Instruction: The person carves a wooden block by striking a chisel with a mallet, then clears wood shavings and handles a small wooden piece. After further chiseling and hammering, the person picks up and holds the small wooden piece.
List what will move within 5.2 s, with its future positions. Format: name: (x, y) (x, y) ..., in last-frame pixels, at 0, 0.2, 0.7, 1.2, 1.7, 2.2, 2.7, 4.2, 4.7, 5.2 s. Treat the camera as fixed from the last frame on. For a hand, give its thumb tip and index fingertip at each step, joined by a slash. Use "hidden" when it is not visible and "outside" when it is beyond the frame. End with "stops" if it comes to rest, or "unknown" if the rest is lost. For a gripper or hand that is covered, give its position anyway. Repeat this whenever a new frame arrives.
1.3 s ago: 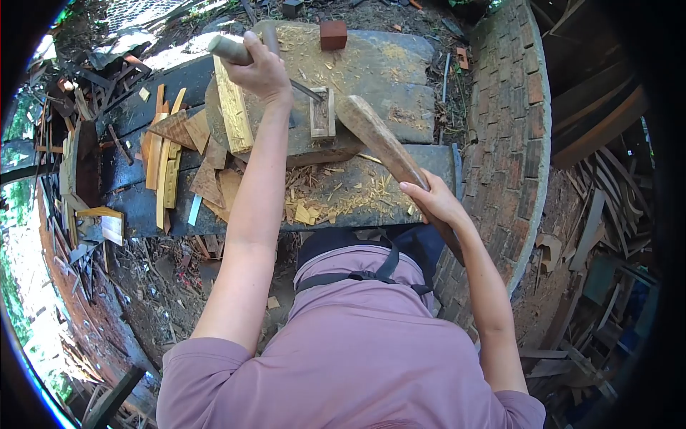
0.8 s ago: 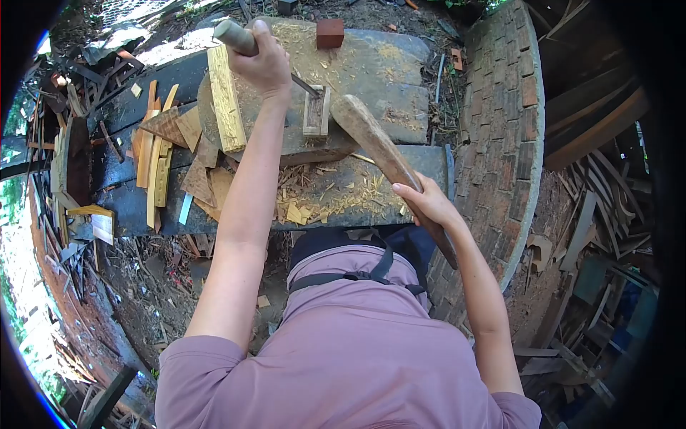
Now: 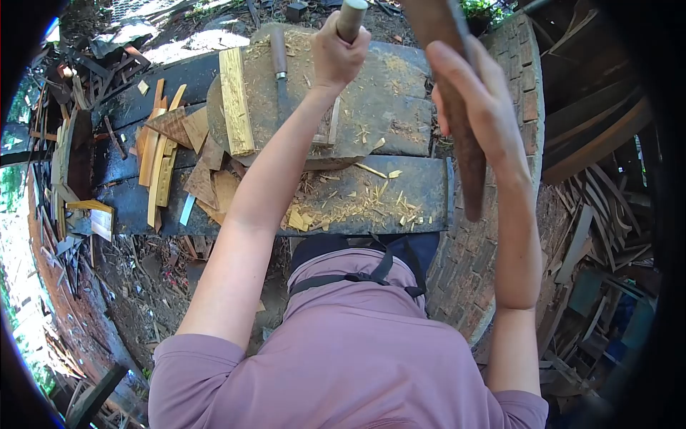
chisel with grey-green handle: (343, 43) (348, 43) (342, 44) (282, 73) (291, 115) (332, 123) (296, 144) (291, 140) (278, 162) (279, 184)
long wooden club mallet: (456, 86) (465, 81) (441, 79) (407, 161) (397, 165) (404, 169) (408, 174) (392, 145) (361, 103) (360, 98)
small hollowed wooden block: (328, 122) (328, 122) (328, 122) (328, 122) (361, 148) (365, 146) (351, 117) (327, 124) (312, 135) (310, 144)
left hand: (364, 30)/(353, 33) (367, 32)/(357, 33) (361, 38)/(354, 34) (271, 41)/(268, 51) (252, 85)/(258, 94) (348, 131)/(361, 108) (329, 104)/(318, 121) (320, 140)/(300, 124) (309, 150)/(288, 130) (302, 159)/(279, 145)
right hand: (434, 48)/(432, 56) (442, 45)/(436, 62) (424, 78)/(435, 73) (404, 170)/(408, 169) (393, 175)/(398, 172) (412, 165)/(390, 177) (414, 174)/(402, 187) (395, 172)/(408, 161) (381, 128)/(385, 99) (378, 120)/(383, 94)

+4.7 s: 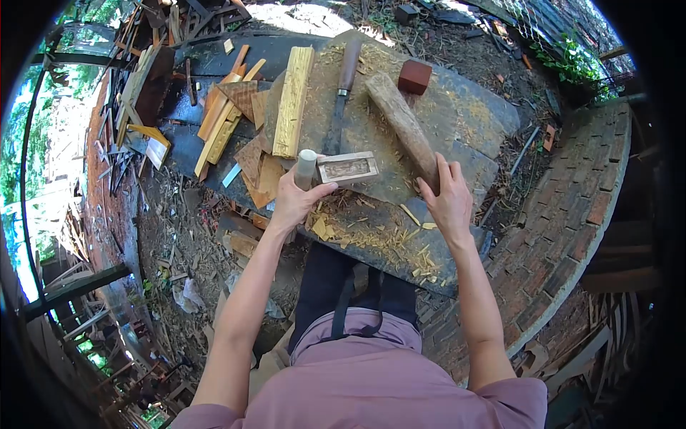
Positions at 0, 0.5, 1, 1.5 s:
chisel with grey-green handle: (303, 184) (296, 205) (331, 188) (290, 194)
small hollowed wooden block: (347, 168) (338, 179) (370, 193) (377, 181)
left hand: (336, 183)/(325, 155) (323, 192)/(312, 166) (355, 202)/(343, 169) (304, 184)/(304, 180)
right hand: (422, 184)/(439, 156) (421, 176)/(437, 150) (392, 194)/(395, 182) (388, 191)/(405, 170)

